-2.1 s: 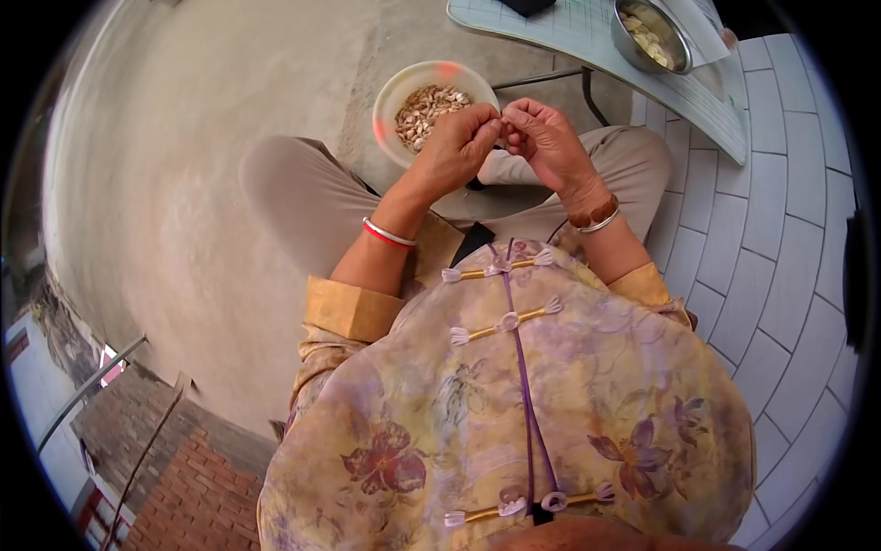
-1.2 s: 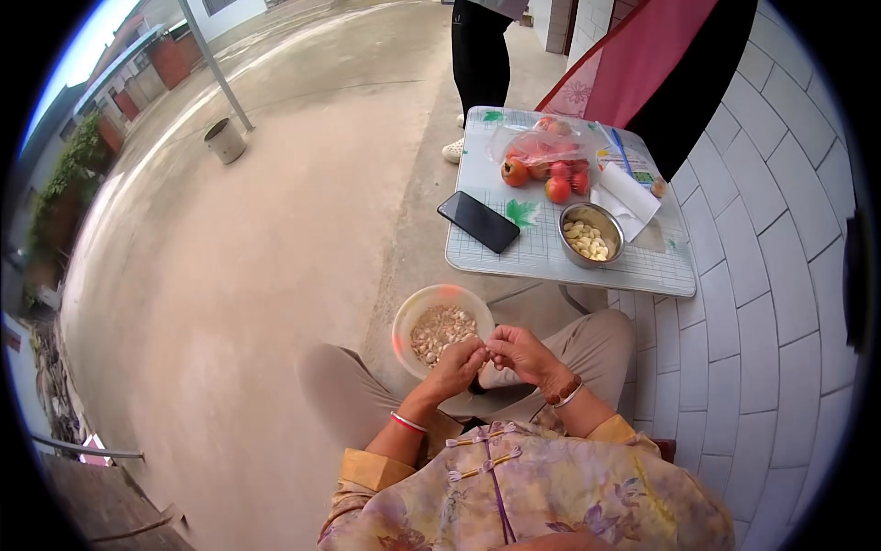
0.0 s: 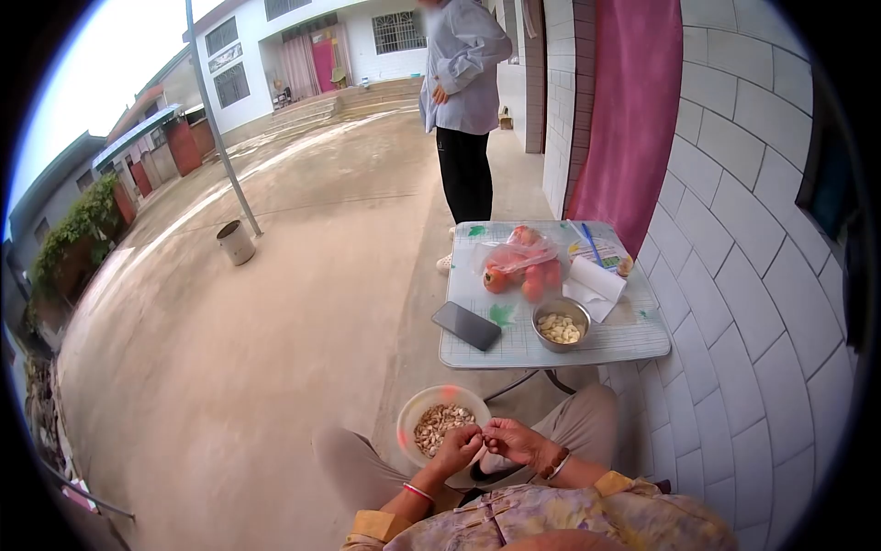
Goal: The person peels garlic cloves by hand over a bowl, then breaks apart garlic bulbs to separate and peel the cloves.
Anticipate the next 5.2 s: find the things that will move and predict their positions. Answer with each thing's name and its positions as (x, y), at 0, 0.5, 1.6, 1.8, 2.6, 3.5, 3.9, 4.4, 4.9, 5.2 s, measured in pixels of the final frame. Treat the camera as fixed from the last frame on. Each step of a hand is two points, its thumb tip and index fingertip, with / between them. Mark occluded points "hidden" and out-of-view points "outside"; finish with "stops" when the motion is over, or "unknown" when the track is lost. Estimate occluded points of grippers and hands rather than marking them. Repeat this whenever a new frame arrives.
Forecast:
left hand: (480, 436)/(481, 440) (476, 425)/(478, 433) (472, 423)/(472, 432) (474, 422)/(474, 433) (477, 430)/(479, 436) (471, 424)/(475, 429) (467, 421)/(467, 431) (476, 425)/(477, 434) stops
right hand: (486, 429)/(486, 431) (480, 424)/(479, 421) (490, 411)/(482, 413) (488, 413)/(480, 415) (484, 420)/(482, 425) (480, 420)/(469, 422) (489, 415)/(475, 418) (489, 422)/(482, 420) stops

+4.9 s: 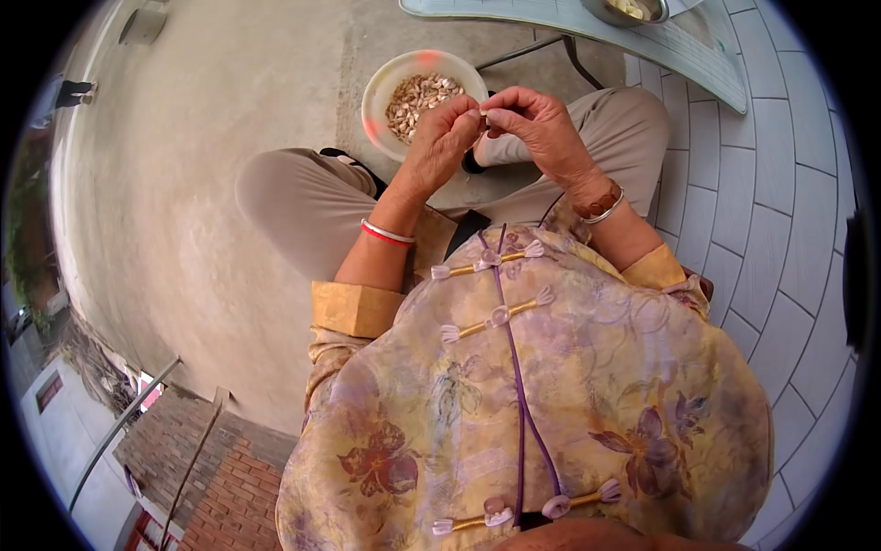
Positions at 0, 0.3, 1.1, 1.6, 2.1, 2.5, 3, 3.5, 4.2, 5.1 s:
garlic clove: (483, 117) (487, 122) (473, 109) (524, 66) outside hidden hidden hidden hidden hidden
garlic clove: hidden hidden hidden hidden hidden hidden hidden hidden (454, 112) (394, 74)
left hand: (476, 114)/(482, 130) (483, 120)/(483, 138) (464, 113)/(471, 111) (447, 104)/(449, 122) (448, 86)/(454, 106) (460, 98)/(461, 110) (457, 100)/(476, 101) (348, 60)/(354, 62) stops
right hand: (493, 113)/(484, 108) (493, 118)/(483, 113) (485, 101)/(465, 104) (531, 67)/(526, 68) outside (463, 103)/(445, 90) (493, 81)/(483, 83) (448, 101)/(452, 107) (454, 114)/(450, 114) (396, 79)/(398, 71)

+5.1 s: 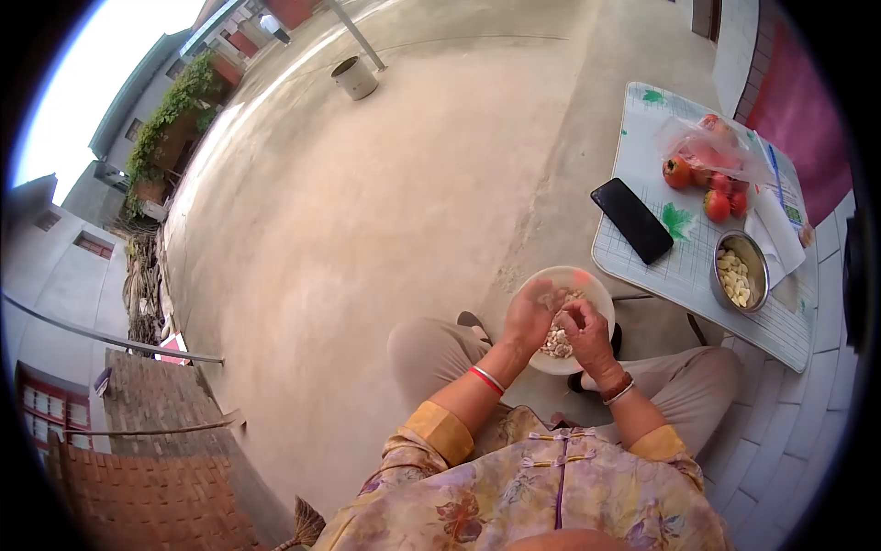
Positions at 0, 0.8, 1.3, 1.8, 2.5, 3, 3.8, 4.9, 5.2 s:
garlic clove: (566, 309) (577, 303) (576, 310) (594, 303) (604, 319) (601, 316) (608, 325) stops
left hand: (535, 279)/(547, 284) (565, 288)/(588, 292) (563, 286)/(595, 291) (581, 300)/(589, 305) (587, 304)/(589, 311) (601, 318)/(600, 327) (608, 331)/(612, 334) (598, 329)/(596, 340) (598, 327)/(592, 338)
right hand: (566, 314)/(569, 307) (578, 315)/(583, 303) (578, 317)/(582, 306) (600, 310)/(590, 304) (613, 302)/(600, 295) (613, 309)/(597, 295) (616, 319)/(610, 322) (617, 321)/(612, 315) (612, 323)/(603, 323)

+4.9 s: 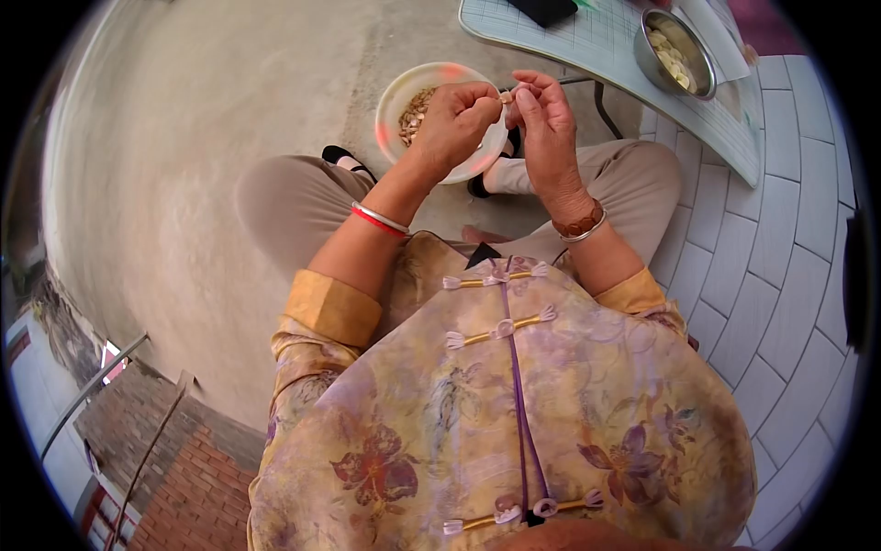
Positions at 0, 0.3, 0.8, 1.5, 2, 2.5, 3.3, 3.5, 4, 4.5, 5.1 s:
left hand: (494, 105)/(494, 121) (493, 101)/(488, 117) (493, 100)/(497, 115) (496, 96)/(499, 94) (495, 94)/(498, 98) (492, 100)/(495, 100) (496, 86)/(501, 97) (495, 92)/(502, 98) (498, 91)/(495, 92) (495, 103)/(494, 96) (499, 117)/(497, 116)
right hand: (520, 91)/(511, 84) (513, 94)/(499, 97) (532, 88)/(511, 89) (504, 104)/(499, 91) (504, 102)/(494, 89) (506, 108)/(495, 94) (520, 88)/(504, 84) (521, 87)/(505, 82) (513, 97)/(493, 88) (517, 130)/(505, 105) (505, 120)/(486, 95)

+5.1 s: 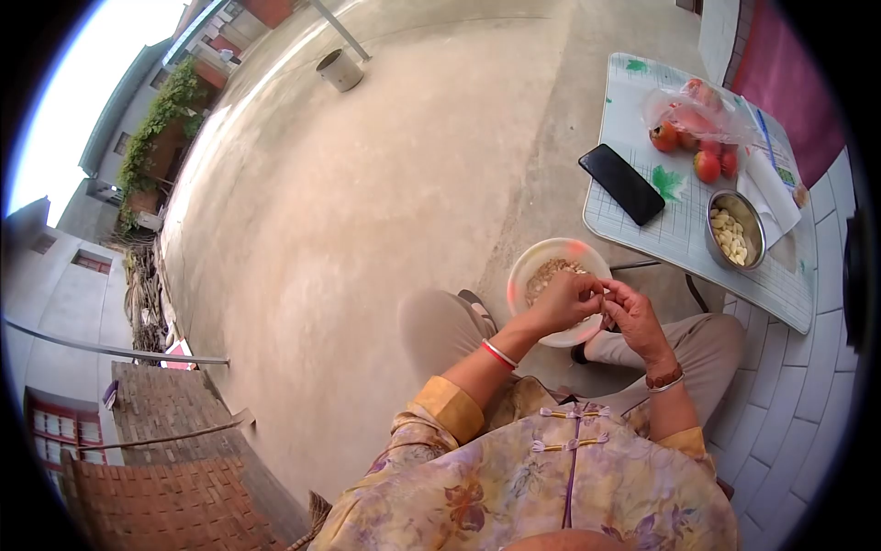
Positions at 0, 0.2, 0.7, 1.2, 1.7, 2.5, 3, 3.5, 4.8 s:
garlic clove: (604, 292) (602, 293) (604, 284) (612, 285) (605, 286) (602, 290) (609, 289) (613, 295) (622, 312)
left hand: (601, 301)/(600, 300) (598, 300)/(599, 300) (600, 289)/(596, 292) (601, 291)/(599, 292) (598, 285)/(596, 283) (597, 292)/(594, 295) (603, 291)/(600, 297) (612, 292)/(605, 299) (627, 324)/(631, 327)
right hand: (604, 303)/(595, 284) (604, 305)/(595, 285) (601, 296)/(597, 279) (617, 285)/(610, 278) (609, 290)/(607, 278) (606, 296)/(605, 286) (612, 296)/(612, 289) (613, 303)/(613, 296) (629, 314)/(628, 310)

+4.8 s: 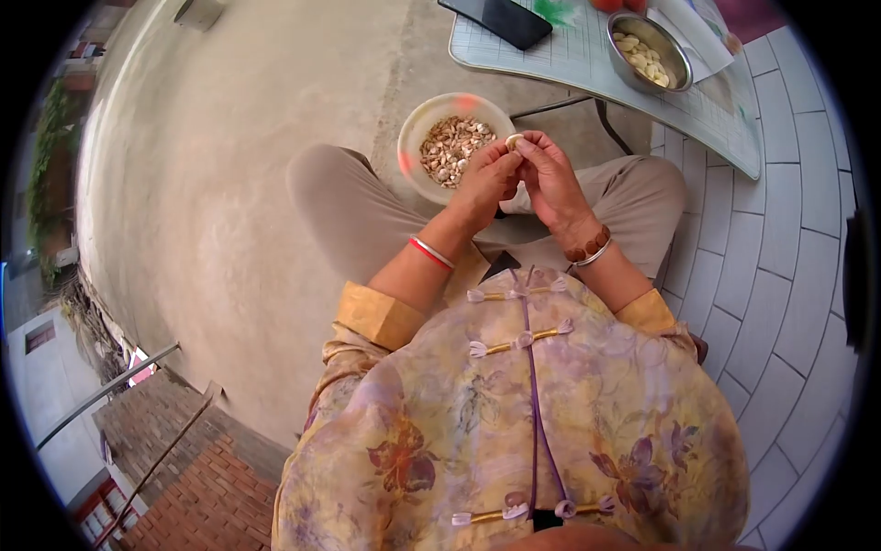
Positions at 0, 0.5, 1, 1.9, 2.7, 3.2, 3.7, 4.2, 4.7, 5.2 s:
left hand: (523, 153)/(529, 155) (505, 153)/(511, 172) (505, 151)/(503, 161) (498, 150)/(500, 161) (502, 144)/(497, 153) (508, 151)/(506, 158) (507, 147)/(514, 161) (516, 145)/(519, 158) (506, 142)/(514, 159) (492, 133)/(500, 156)

